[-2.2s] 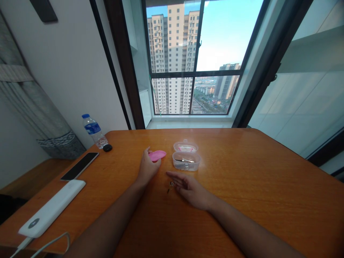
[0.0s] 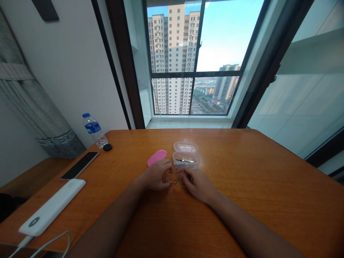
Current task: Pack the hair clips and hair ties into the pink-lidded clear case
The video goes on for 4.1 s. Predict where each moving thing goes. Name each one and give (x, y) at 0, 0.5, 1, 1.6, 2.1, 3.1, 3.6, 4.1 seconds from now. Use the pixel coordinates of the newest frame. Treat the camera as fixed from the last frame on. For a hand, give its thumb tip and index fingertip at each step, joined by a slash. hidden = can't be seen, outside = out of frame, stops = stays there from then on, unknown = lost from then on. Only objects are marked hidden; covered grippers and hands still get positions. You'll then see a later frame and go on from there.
clear plastic case with hinged lid: (186, 157) (186, 157) (186, 157) (186, 157) (185, 157) (180, 159) (177, 161) (172, 163)
bunch of small hair ties: (168, 181) (167, 181) (168, 182) (162, 182) (161, 182) stops
left hand: (171, 182)/(172, 175) (172, 190)/(169, 182) (174, 193)/(175, 186) (162, 185)/(163, 184) (163, 182)/(163, 181) (171, 168)/(172, 155) (157, 161)/(162, 153) (157, 161)/(155, 154)
right hand: (182, 175)/(178, 174) (182, 175)/(177, 173) (183, 175)/(177, 172) (184, 175)/(179, 173) (199, 158)/(198, 152) (191, 161)/(188, 151) (187, 166)/(180, 156) (183, 174)/(174, 166)

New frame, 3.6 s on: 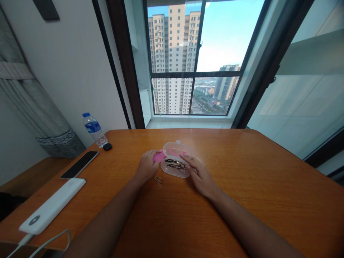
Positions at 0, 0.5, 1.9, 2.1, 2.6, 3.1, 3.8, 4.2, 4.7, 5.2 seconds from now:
clear plastic case with hinged lid: (177, 161) (171, 163) (186, 156) (185, 156) (179, 157) (177, 155) stops
black rectangular hair clip: hidden hidden (169, 171) (169, 171) (169, 171) (169, 171) (169, 171) (168, 172) (169, 173) (161, 170)
left hand: (157, 161)/(162, 153) (157, 160)/(155, 153) (155, 162)/(155, 154) (154, 161)/(155, 154) (154, 161)/(155, 153) (160, 158)/(162, 156) (166, 168)/(166, 167) (166, 174)/(171, 171) (168, 174)/(167, 173) (157, 171)/(157, 172)
right hand: (187, 165)/(180, 155) (183, 174)/(173, 166) (185, 165)/(193, 149) (186, 166)/(193, 149) (188, 163)/(193, 152) (187, 164)/(192, 152) (191, 163)/(190, 153) stops

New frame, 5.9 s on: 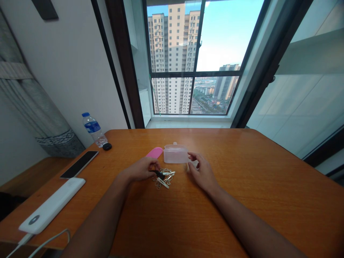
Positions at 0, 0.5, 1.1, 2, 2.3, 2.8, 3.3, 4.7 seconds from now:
black rectangular hair clip: hidden hidden hidden hidden hidden (161, 168) (173, 164) (175, 168)
black teardrop snap clip: (160, 174) (159, 175) (160, 177) (162, 178) (161, 178) (166, 173) (181, 166) (183, 169)
left hand: (157, 176)/(160, 172) (157, 173)/(161, 174) (156, 177)/(161, 176) (159, 177)/(160, 176) (158, 176)/(158, 174) (162, 172)/(163, 169) (177, 170)/(174, 164) (177, 167)/(176, 166)
right hand: (191, 163)/(188, 154) (191, 163)/(188, 153) (191, 164)/(187, 154) (188, 166)/(182, 163) (188, 166)/(182, 164) (187, 168)/(181, 166) (184, 166)/(184, 163) (185, 164)/(184, 162)

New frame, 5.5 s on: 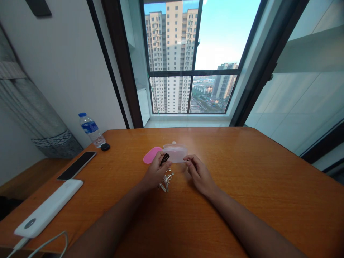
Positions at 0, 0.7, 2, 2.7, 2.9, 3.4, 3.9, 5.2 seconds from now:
black rectangular hair clip: (165, 158) (163, 156) (175, 165) (174, 161) (170, 156) (166, 156) (171, 160) (181, 163)
black teardrop snap clip: (186, 161) (186, 165) (182, 168) hidden hidden hidden hidden hidden
left hand: (172, 161)/(170, 158) (167, 157)/(169, 161) (176, 169)/(175, 162) (173, 166)/(172, 153) (170, 162)/(169, 151) (166, 158)/(166, 154) (170, 162)/(170, 157) (159, 160)/(167, 158)
right hand: (187, 162)/(184, 160) (189, 160)/(183, 163) (183, 164)/(183, 163) (187, 160)/(187, 151) (184, 162)/(190, 144) (185, 163)/(186, 159) (182, 168)/(183, 167) (192, 161)/(190, 159)

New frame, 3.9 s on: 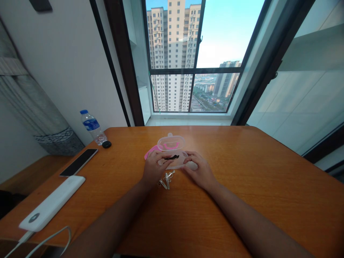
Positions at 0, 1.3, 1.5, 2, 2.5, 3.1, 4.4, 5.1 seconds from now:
clear plastic case with hinged lid: (173, 153) (182, 151) stops
black rectangular hair clip: (172, 158) (182, 161) (182, 160) (182, 160) (182, 160) (182, 160) hidden hidden
gold bow-shaped hair clip: (167, 168) (167, 168) (167, 168) (165, 169) (164, 166) (166, 162) (175, 161) (174, 164)
gold bow-shaped hair clip: (171, 174) (171, 174) (171, 174) (171, 174) (171, 179) (175, 178) (183, 164) (184, 165)
left hand: (171, 160)/(171, 155) (160, 158)/(168, 156) (159, 159)/(167, 159) (166, 168)/(167, 168) (167, 167)/(167, 164) (169, 163)/(170, 161) (178, 170)/(175, 162) (178, 173)/(177, 163)
right hand: (184, 166)/(184, 165) (193, 159)/(191, 157) (193, 159)/(191, 156) (197, 157)/(193, 153) (177, 181)/(170, 178) (180, 178)/(174, 179) (181, 166)/(181, 166) (185, 162)/(184, 164)

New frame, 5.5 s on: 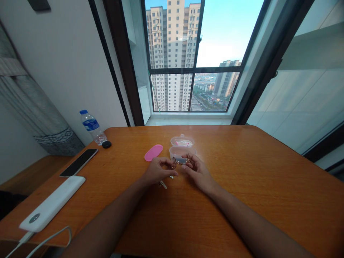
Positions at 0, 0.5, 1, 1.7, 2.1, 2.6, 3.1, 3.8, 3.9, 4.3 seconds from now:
gold bow-shaped hair clip: (174, 163) (175, 162) (167, 154) (168, 156) (173, 163) (170, 157) (167, 155) (172, 157) stops
left hand: (178, 175)/(174, 168) (177, 167)/(175, 164) (173, 159)/(170, 158) (175, 162)/(177, 160) (177, 166)/(181, 161) (173, 160)/(177, 159) (173, 159)/(178, 159) (177, 163)/(178, 170) stops
right hand: (183, 164)/(182, 159) (184, 164)/(176, 164) (181, 167)/(175, 166) (179, 168)/(175, 167) (180, 168)/(175, 165) (181, 166)/(175, 164) (183, 164)/(175, 163) (181, 165)/(180, 173) stops

